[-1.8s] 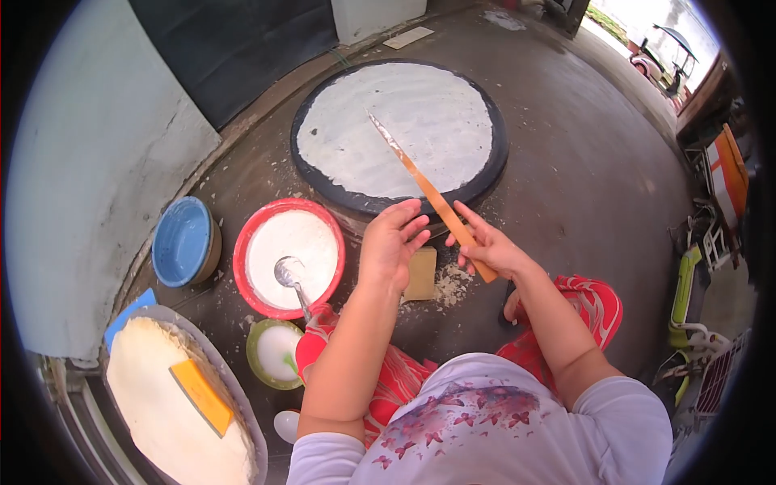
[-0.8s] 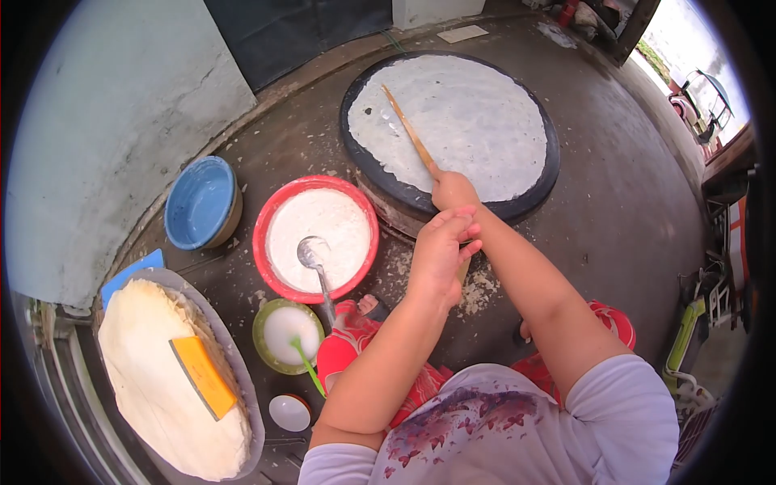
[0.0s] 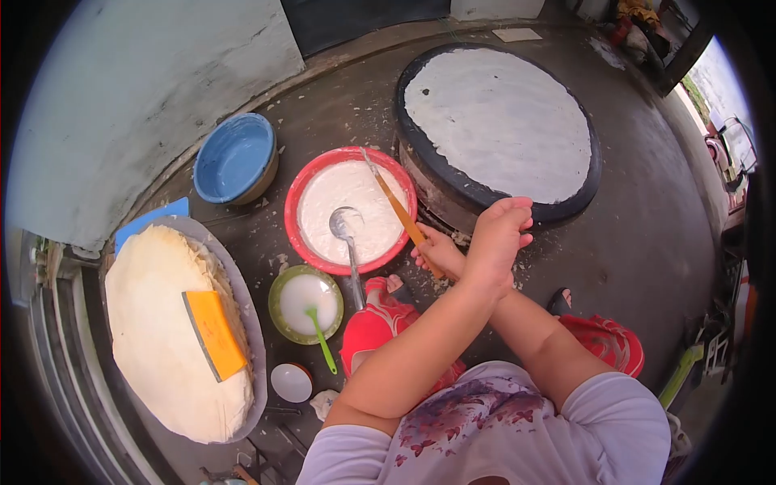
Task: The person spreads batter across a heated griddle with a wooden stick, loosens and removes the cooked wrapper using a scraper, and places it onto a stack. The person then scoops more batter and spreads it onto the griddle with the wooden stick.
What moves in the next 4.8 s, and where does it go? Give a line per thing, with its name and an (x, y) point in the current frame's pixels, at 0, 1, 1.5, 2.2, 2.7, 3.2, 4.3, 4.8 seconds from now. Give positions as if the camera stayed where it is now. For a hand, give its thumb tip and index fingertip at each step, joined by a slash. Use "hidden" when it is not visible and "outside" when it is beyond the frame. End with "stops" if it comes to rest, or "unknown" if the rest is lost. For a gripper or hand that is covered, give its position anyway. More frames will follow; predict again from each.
long wooden spreading stick: (403, 215) (379, 211) stops
yellow scraper with metal blade: (215, 333) (210, 322) (181, 333) (587, 207) (593, 164) (609, 147) hidden (503, 224)
left hand: (528, 208)/(531, 201) (235, 333)/(207, 331) (182, 345)/(176, 343) (467, 323)/(488, 285) (471, 290)/(443, 252) (476, 250)/(451, 217) unknown
right hand: (423, 245)/(420, 226) (477, 333)/(473, 321) (482, 317)/(483, 304) (595, 212)/(605, 205) (604, 163)/(609, 164) (619, 147)/(629, 141) unknown

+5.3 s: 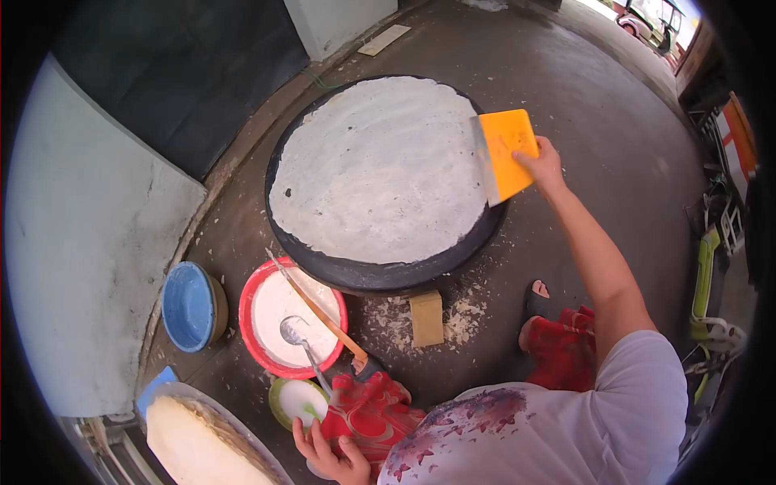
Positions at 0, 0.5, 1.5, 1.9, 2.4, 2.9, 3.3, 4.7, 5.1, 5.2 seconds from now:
yellow scraper with metal blade: (506, 155) (434, 323) (449, 364) (446, 370) (446, 374) (446, 373) (455, 374) hidden hidden hidden
thin round white wrapper: (380, 170) (380, 170) (419, 140) (437, 148) (405, 196) (440, 186) (557, 172) (699, 419) stops
left hand: (345, 436)/(320, 424) (362, 429)/(336, 413) (374, 181)/(371, 179) (375, 223)/(376, 209) (318, 273)/(314, 274) (293, 20)/(289, 22) (437, 226)/(440, 221) unknown
right hand: (514, 156)/(522, 144) (460, 318)/(466, 289) (483, 376)/(467, 356) (489, 381)/(471, 360) (486, 384)/(469, 365) (485, 382)/(472, 367) (490, 381)/(482, 370) unknown

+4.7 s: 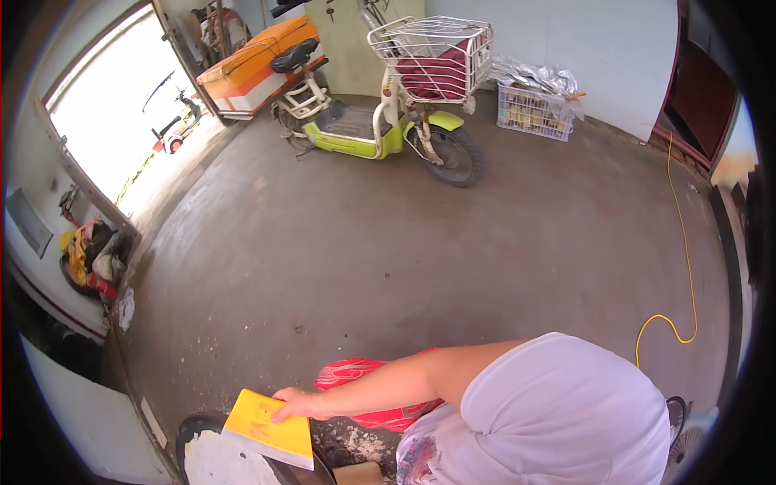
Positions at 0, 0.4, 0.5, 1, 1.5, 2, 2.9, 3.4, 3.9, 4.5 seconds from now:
yellow scraper with metal blade: hidden hidden hidden (259, 424) (312, 452) (340, 471) outside outside hidden hidden
thin round white wrapper: (224, 464) (224, 464) (224, 464) (224, 464) outside outside hidden hidden hidden hidden

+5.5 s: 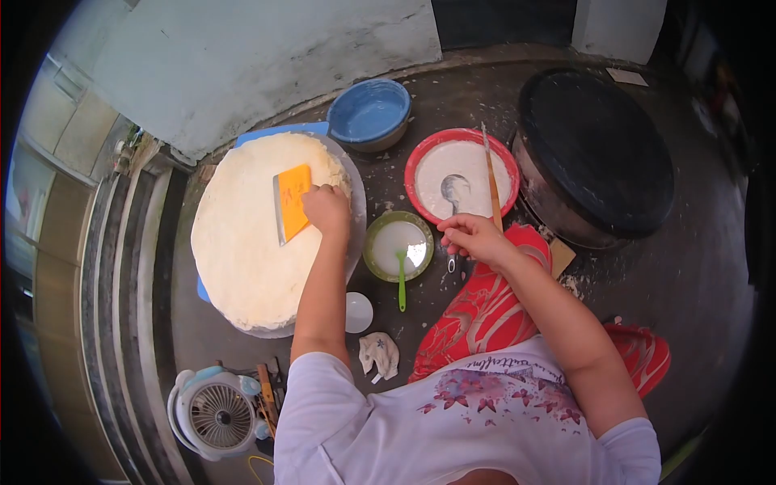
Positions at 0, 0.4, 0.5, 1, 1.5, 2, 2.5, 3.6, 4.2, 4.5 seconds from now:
long wooden spreading stick: (492, 182) (492, 182) (492, 182) (492, 182) (492, 182) (482, 154) (456, 223) (451, 225) (440, 240) (451, 223)
green plastic brush: (401, 280) (401, 280) (401, 280) (401, 280) (405, 265) (403, 270) (402, 264) (395, 262) (402, 251) (398, 253)
left hand: (337, 188)/(332, 192) (326, 181)/(329, 184) (338, 189)/(340, 188) (435, 482)/(419, 484) (417, 263)/(416, 250) (422, 270)/(419, 263) (409, 283)/(407, 284) (398, 281)/(397, 286) (409, 282)/(417, 288) (407, 283)/(412, 288)

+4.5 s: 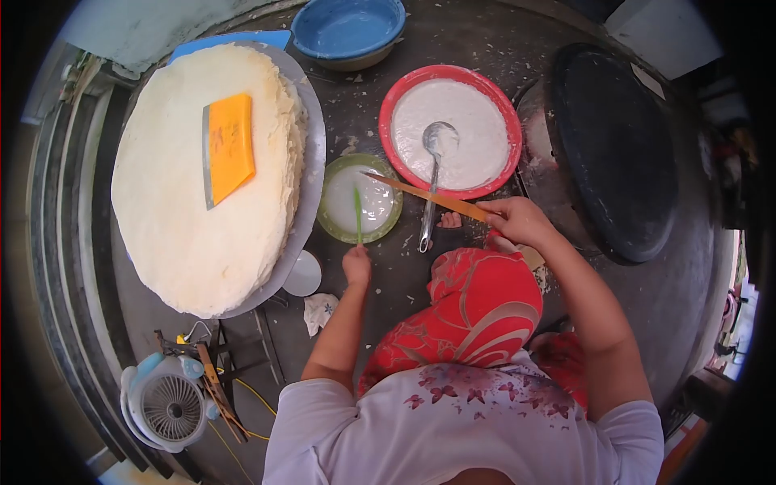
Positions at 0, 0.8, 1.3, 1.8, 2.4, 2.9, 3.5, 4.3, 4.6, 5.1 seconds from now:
long wooden spreading stick: (436, 199) (550, 216) (587, 216) (602, 233) (605, 228) (608, 223) (613, 217) (610, 223) (609, 221) (609, 216)
green plastic brush: (359, 216) (444, 267) stops
metal ladle: (435, 173) (442, 169) (448, 175) (428, 155) (414, 140) (472, 166) (488, 91) (467, 161) (441, 164) (458, 169)
left hand: (365, 246)/(369, 251) (437, 183)/(450, 190) (431, 198)/(425, 192) (432, 192)/(423, 192) (417, 178)/(408, 181) (458, 186)/(474, 194) (480, 159)/(495, 161) (451, 193)/(441, 189) (431, 194)/(427, 191) (444, 199)/(458, 206)
right hand: (491, 222)/(484, 209) (594, 292)/(594, 277) (604, 308)/(605, 293) (607, 320)/(608, 306) unknown

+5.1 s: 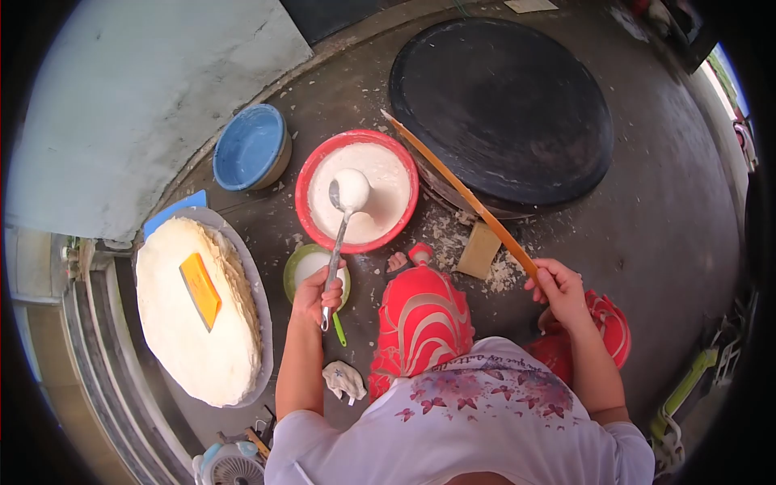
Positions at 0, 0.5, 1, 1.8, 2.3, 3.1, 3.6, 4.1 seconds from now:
long wooden spreading stick: (467, 195) (471, 193) (468, 203) (485, 176) (507, 120) (479, 117) (466, 125) (458, 91)
metal ladle: (341, 234) (291, 207) (338, 251) (298, 125) (409, 88) (419, 94) (397, 18) (377, 72)
left hand: (328, 266)/(344, 264) (284, 268)/(307, 251) (335, 274)/(345, 267) (286, 185)/(304, 166) (419, 121)/(416, 107) (433, 132)/(420, 114) (388, 40)/(404, 29) (366, 116)/(387, 91)
right hand: (543, 271)/(533, 264) (545, 272)/(536, 265) (540, 282)/(533, 274) (539, 256)/(537, 240) (554, 189)/(554, 162) (522, 163)/(515, 141) (540, 173)/(525, 150) (509, 137)/(497, 117)

